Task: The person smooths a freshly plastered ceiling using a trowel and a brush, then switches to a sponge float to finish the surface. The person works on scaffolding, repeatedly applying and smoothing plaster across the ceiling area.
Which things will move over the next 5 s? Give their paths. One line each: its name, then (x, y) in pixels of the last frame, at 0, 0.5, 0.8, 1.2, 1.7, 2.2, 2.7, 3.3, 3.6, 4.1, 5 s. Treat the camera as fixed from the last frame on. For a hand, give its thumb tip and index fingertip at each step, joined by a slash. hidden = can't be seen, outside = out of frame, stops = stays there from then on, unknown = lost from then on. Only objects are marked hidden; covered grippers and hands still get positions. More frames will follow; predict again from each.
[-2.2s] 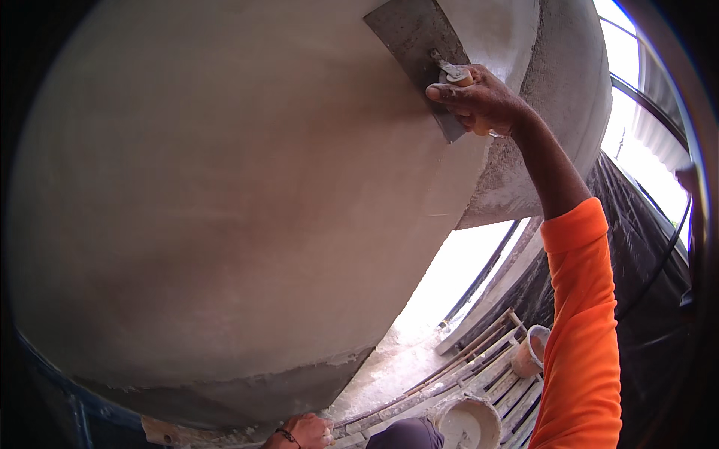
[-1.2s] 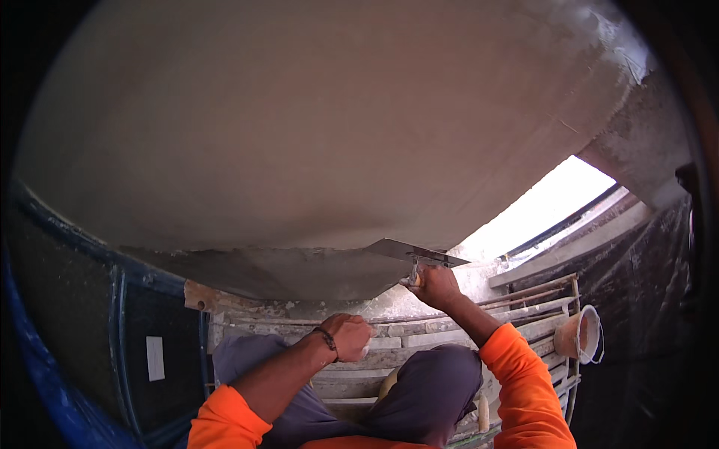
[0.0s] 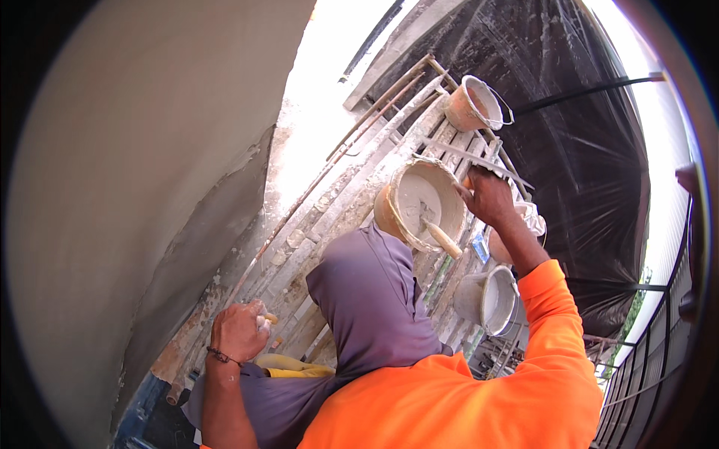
rectangular steel finishing trowel: (475, 164) (448, 184) (449, 182) (463, 182) (105, 99) (75, 154) (130, 157) (75, 141) (117, 107) (192, 218) (178, 205)
wooden-handled brush: (265, 318) (256, 309) (258, 305) (256, 308) hidden hidden hidden hidden hidden (235, 312) (233, 310)
left hand: (264, 324)/(259, 314) (258, 322)/(253, 312) (261, 320)/(256, 306) (269, 327)/(265, 314) (268, 322)/(265, 307) (268, 320)/(268, 310) (266, 315)/(266, 297) (264, 315)/(266, 301) (263, 313)/(262, 300) (279, 321)/(276, 311) (278, 319)/(276, 309)
right hand: (452, 186)/(466, 177) (448, 201)/(450, 195) (451, 194)/(450, 179) (446, 197)/(451, 179) (131, 208)/(148, 183) (96, 221)/(121, 202) (143, 214)/(163, 199) (97, 212)/(117, 194) (124, 177)/(147, 167) (213, 249)/(209, 224) (200, 225)/(189, 210)

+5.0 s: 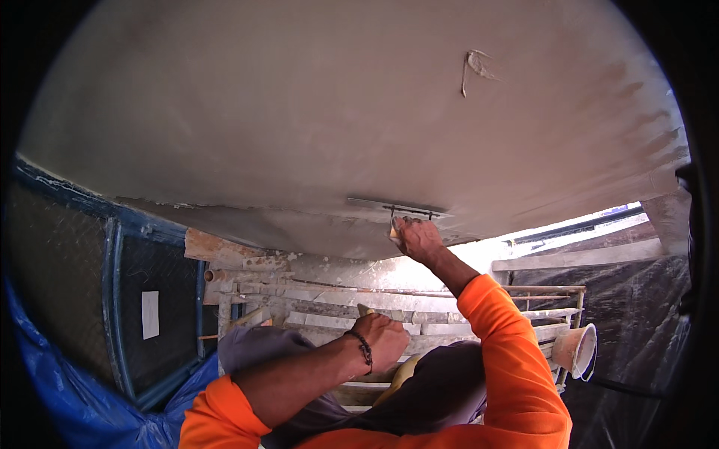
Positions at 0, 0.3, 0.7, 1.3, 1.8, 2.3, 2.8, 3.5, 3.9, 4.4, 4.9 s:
rectangular steel finishing trowel: (398, 210) (425, 177) (499, 82) hidden (571, 46) (438, 215) (373, 220) (435, 223) (409, 234) (423, 220) (473, 182)
right hand: (394, 239)/(399, 222) (416, 221)/(427, 201) (483, 156)/(511, 146) unknown

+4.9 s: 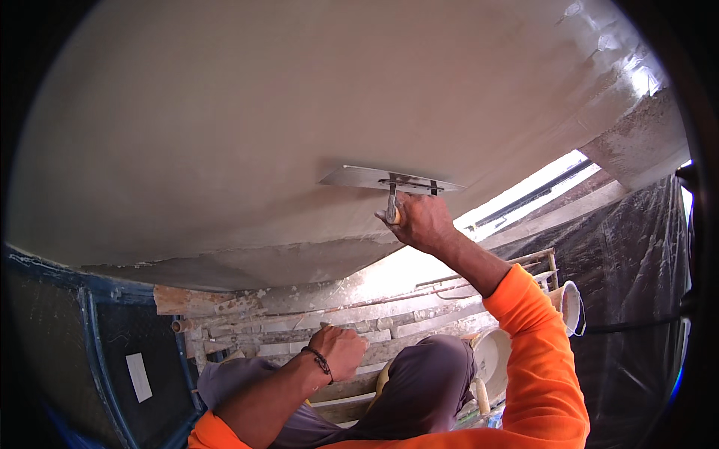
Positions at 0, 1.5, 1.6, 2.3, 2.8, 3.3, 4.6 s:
rectangular steel finishing trowel: (393, 182) (331, 240) (331, 230) (559, 385) (509, 370) (497, 365) (349, 220)
wooden-handled brush: (326, 326) (326, 343) (326, 340) hidden hidden hidden (301, 343)
left hand: (350, 356)/(354, 351) (358, 372)/(359, 365) (356, 370)/(358, 364) (306, 344)/(310, 339) (301, 345)/(304, 338) (306, 343)/(306, 333) (327, 382)/(334, 367)
right hand: (384, 217)/(400, 206) (336, 265)/(341, 253) (324, 253)/(336, 239) (535, 391)/(543, 397) (496, 383)/(502, 380) (490, 371)/(498, 362) (343, 257)/(356, 245)

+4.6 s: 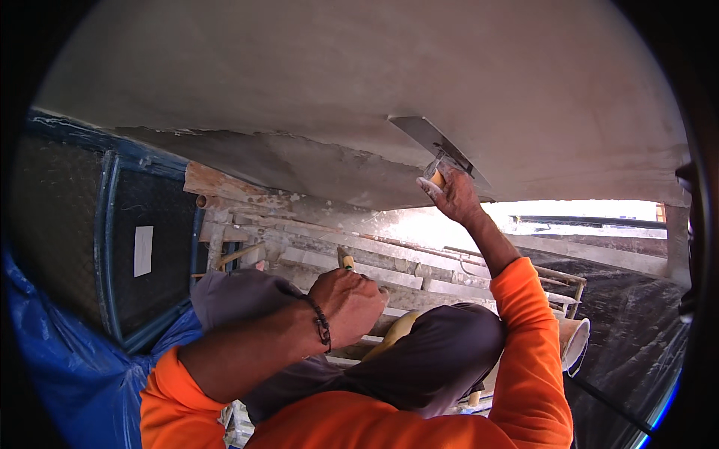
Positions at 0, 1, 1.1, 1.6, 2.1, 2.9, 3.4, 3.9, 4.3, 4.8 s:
rectangular steel finishing trowel: (440, 149) (466, 163) (444, 186) (448, 188) (482, 195) (432, 182) (466, 157) (564, 104) (459, 184) (391, 167)
wooden-handled brush: (346, 260) (352, 257) (350, 255) (345, 257) (350, 257) (350, 260) (355, 257) (363, 252) (358, 251) (349, 253)
left hand: (358, 315)/(371, 300) (360, 310)/(372, 297) (359, 309)/(371, 296) (352, 311)/(367, 293) (355, 307)/(365, 294) (356, 305)/(360, 296) (358, 306)/(367, 295) (367, 302)/(378, 293) (367, 304)/(381, 290) (374, 302)/(378, 293)
right hand: (420, 184)/(436, 178) (441, 190)/(452, 177) (430, 205)/(439, 193) (434, 202)/(446, 194) (464, 216)/(472, 206) (424, 198)/(427, 183) (456, 191)/(461, 168) (542, 158)/(559, 150) (433, 217)/(450, 210) (381, 188)/(389, 178)

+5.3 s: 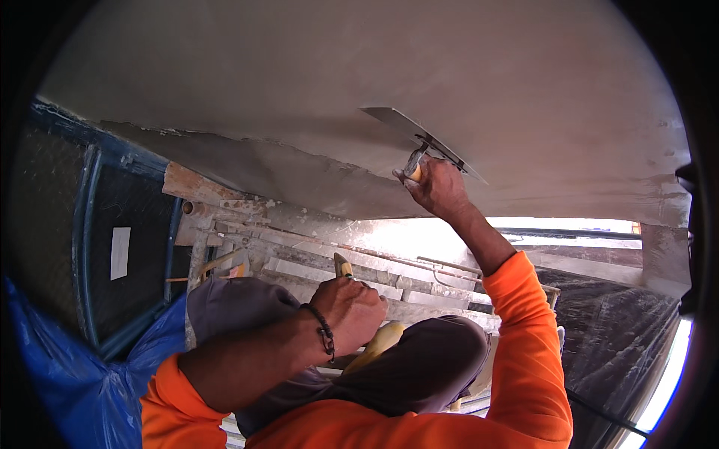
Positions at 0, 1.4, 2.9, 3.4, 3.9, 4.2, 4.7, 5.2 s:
rectangular steel finishing trowel: (425, 140) (464, 167) (429, 210) (422, 217) (411, 222) (420, 216) (453, 150) (529, 278)
wooden-handled brush: (343, 267) (374, 273) hidden (343, 226) (367, 218) (338, 230) (338, 239) (332, 259)
left hand: (363, 320)/(371, 308) (357, 293)/(359, 284) (351, 306)/(354, 297) (356, 264)/(356, 248) (350, 225)/(337, 208) (331, 234)/(323, 209) (335, 245)/(331, 223) (325, 261)/(319, 239)
right hand: (402, 180)/(418, 171) (422, 196)/(439, 201) (410, 246)/(426, 247) (402, 256)/(420, 259) (397, 263)/(416, 270) (405, 256)/(425, 267) (427, 187)/(448, 187) (497, 293)/(509, 299)

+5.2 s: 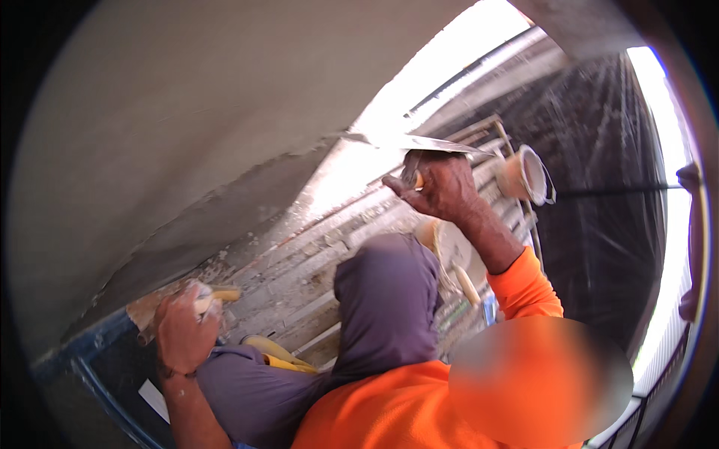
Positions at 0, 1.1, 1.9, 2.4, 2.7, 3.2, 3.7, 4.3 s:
rectangular steel finishing trowel: (418, 145) (485, 247) (240, 112) (262, 124) (240, 145) (213, 118) (154, 12) hidden
wooden-handled brush: (222, 296) (242, 294) hidden hidden hidden hidden hidden hidden
left hand: (216, 305)/(204, 291) (232, 309)/(220, 295) (228, 307)/(221, 290) (227, 306)/(222, 290) (227, 306)/(221, 288) (222, 301)/(222, 288) (234, 291)/(225, 278) (226, 295)/(218, 281)
right hand: (394, 189)/(417, 180) (471, 257)/(482, 244) (250, 166)/(266, 149) (255, 174)/(274, 153) (238, 185)/(251, 158) (218, 168)/(233, 140) (157, 99)/(202, 59) unknown

